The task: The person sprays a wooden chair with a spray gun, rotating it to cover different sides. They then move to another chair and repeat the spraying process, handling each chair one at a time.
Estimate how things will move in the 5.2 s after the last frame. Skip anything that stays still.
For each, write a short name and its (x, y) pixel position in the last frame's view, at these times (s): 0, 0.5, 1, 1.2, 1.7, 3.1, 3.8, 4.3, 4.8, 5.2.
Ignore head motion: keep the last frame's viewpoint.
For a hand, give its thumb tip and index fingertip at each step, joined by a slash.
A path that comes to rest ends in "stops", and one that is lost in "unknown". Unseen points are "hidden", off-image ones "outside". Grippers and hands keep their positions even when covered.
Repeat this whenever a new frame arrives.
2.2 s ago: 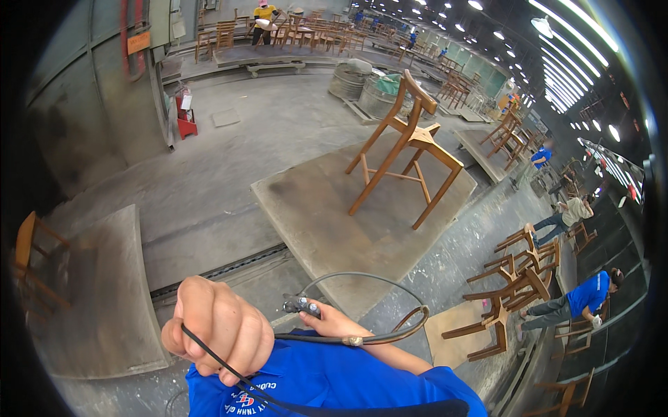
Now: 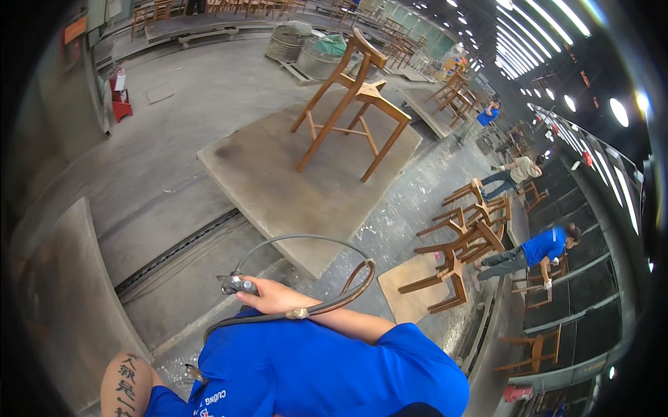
metal spray gun: (236, 285) (238, 284) (243, 276) (245, 273) (249, 266) (407, 177) (434, 112) (386, 79) (348, 124) (336, 142)
spray gun hose: (297, 314) (303, 311) (273, 311) (261, 311) (234, 309) (391, 239) (396, 169) (347, 128) (341, 145) (342, 153)
right hand: (238, 295)/(233, 278) (241, 294)/(238, 281) (254, 254)/(256, 249) (258, 268)/(261, 269) (253, 269)/(254, 272) (404, 181)/(403, 173) (422, 118)/(438, 106) (378, 89)/(390, 68) (343, 129)/(352, 119) (331, 141)/(341, 140)

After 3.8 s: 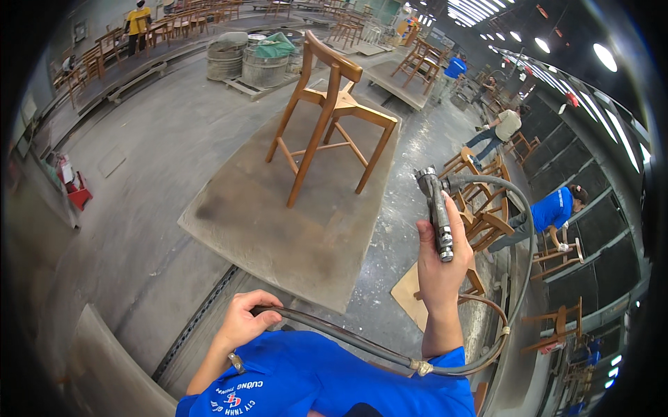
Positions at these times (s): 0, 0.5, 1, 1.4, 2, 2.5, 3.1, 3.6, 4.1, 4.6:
metal spray gun: (436, 208) (336, 170) (299, 226) (293, 241) (271, 113) (236, 165) (263, 130) (287, 127) (402, 238) (444, 211)
spray gun hose: (381, 352) (290, 333) (295, 306) (302, 298) (290, 238) (268, 231) (260, 239) (262, 258) (374, 297) (457, 265)
left hand: (284, 319)/(279, 307) (216, 279)/(222, 272) (204, 270)/(206, 266) (211, 264)/(210, 258) (186, 241)/(191, 242) (164, 247)/(168, 254) (164, 239)/(173, 242) (187, 250)/(189, 248) (316, 272)/(314, 266) (413, 253)/(407, 247)
right hand: (415, 225)/(443, 194) (326, 193)/(338, 145) (294, 237)/(304, 213) (286, 245)/(299, 233) (270, 128)/(275, 104) (238, 175)/(241, 159) (270, 143)/(271, 118) (278, 141)/(293, 119) (391, 244)/(396, 239) (437, 218)/(448, 207)

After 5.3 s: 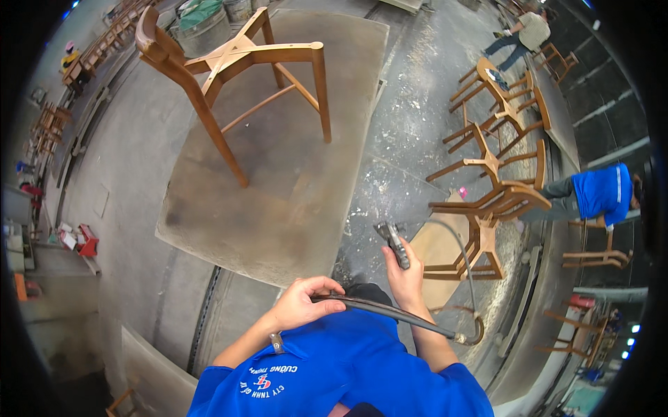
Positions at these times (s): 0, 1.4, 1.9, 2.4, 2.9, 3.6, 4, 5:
metal spray gun: (392, 242) (442, 11) outside outside outside (416, 7) (416, 0) (461, 14)
spray gun hose: (412, 319) (455, 61) (441, 33) (434, 44) (422, 48) (435, 67) (453, 53) (479, 71)
tall seatless wooden chair frame: (230, 60) (230, 60) (230, 60) (232, 58) (251, 80) (251, 74) (245, 53) (273, 48)
left hand: (344, 308)/(343, 296) (419, 76)/(412, 81) (416, 68)/(403, 73) (283, 46)/(281, 65) (296, 98)/(285, 114) (271, 93)/(246, 119) (261, 67)/(254, 93) (294, 67)/(284, 90)
right hand: (387, 249)/(393, 242) (452, 5)/(439, 16) outside outside/(403, 0) outside (434, 0)/(406, 2) outside/(405, 3) (486, 22)/(455, 25)

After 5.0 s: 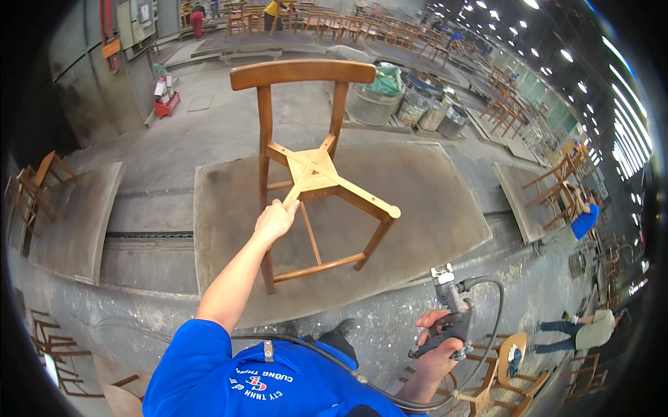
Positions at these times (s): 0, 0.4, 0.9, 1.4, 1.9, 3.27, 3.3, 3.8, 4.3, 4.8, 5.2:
metal spray gun: (452, 311) (476, 337) (489, 359) (480, 350) (486, 325) (320, 335) (309, 333) (264, 303) (180, 287) (126, 269) (119, 288)
spray gun hose: (360, 377) (380, 404) (419, 414) (431, 404) (428, 401) (300, 370) (292, 367) (241, 349) (190, 318) (133, 308) (109, 314)
tall seatless wooden chair frame: (312, 171) (316, 175) (327, 154) (317, 164) stops
left hand: (295, 202)/(279, 209) (299, 215)/(283, 221) (279, 163)/(260, 151) (276, 357)/(270, 363) (294, 328)/(290, 328) (239, 377)/(241, 381) (235, 378)/(237, 382) (200, 399)/(208, 403) (178, 396)/(188, 399) (147, 385)/(155, 385) (109, 384)/(115, 385)
right hand: (455, 350)/(437, 314) (489, 362)/(459, 344) (500, 374)/(475, 365) (492, 356)/(468, 353) (497, 331)/(476, 331) (322, 330)/(319, 335) (311, 330)/(309, 334) (268, 313)/(268, 310) (220, 303)/(221, 303) (128, 275)/(129, 273) (120, 295)/(122, 294)

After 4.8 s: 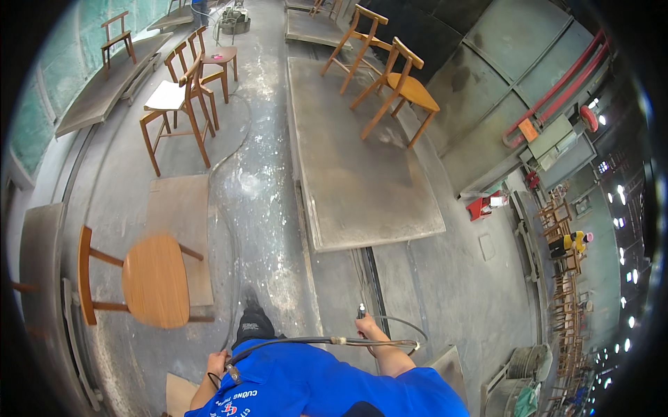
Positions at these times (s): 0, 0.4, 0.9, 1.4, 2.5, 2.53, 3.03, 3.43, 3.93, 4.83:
metal spray gun: (362, 315) (331, 294) (330, 200) (324, 149) (292, 127) (286, 127) (290, 124) (293, 122) hidden hidden
spray gun hose: (324, 340) (296, 286) (304, 195) (298, 141) (288, 116) (287, 114) (287, 104) (288, 106) (302, 111) (265, 110)
tall seatless wooden chair frame: (362, 42) (362, 42) (362, 42) (362, 42) (373, 40) (373, 40) (356, 35) (343, 28) (339, 27) (367, 38)
left hand: (224, 350)/(227, 356) (188, 267)/(192, 278) (204, 193)/(205, 202) (224, 126)/(223, 134) (366, 21)/(368, 30) (372, 18)/(374, 27) (354, 3)/(353, 8) (337, 2)/(336, 5) outside (366, 12)/(369, 14)
right hand: (358, 323)/(358, 318) (325, 298)/(326, 301) (323, 203)/(325, 207) (317, 150)/(318, 153) (290, 125)/(291, 127) (283, 124)/(284, 126) (269, 110)/(271, 114) (289, 118)/(291, 124) (299, 113)/(300, 119) (250, 104)/(248, 113)

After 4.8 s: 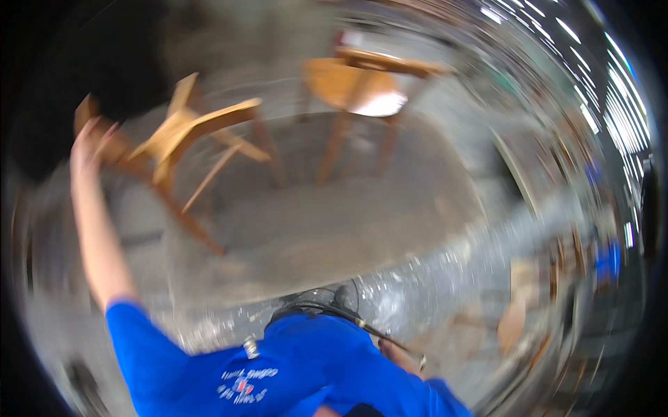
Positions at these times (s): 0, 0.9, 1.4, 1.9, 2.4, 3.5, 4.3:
metal spray gun: hidden (401, 342) (384, 358) (387, 370) (389, 367) (465, 275) (507, 257)
spray gun hose: (360, 322) (382, 375) (368, 379) (358, 388) (362, 388) (457, 328) (486, 289)
tall seatless wooden chair frame: (175, 136) (446, 314) (493, 349) (507, 359) (480, 378) stops
wooden chair with solid seat: (355, 87) (355, 87) (355, 87) (355, 87) (355, 87) (355, 87) (392, 101)
left hand: (97, 119)/(99, 114) (478, 187)/(444, 181) unknown
right hand: (379, 343)/(382, 339) (394, 345)/(402, 340) (379, 362)/(383, 359) (381, 372)/(385, 374) (383, 372)/(387, 372) (463, 277)/(459, 278) (512, 261)/(502, 267)

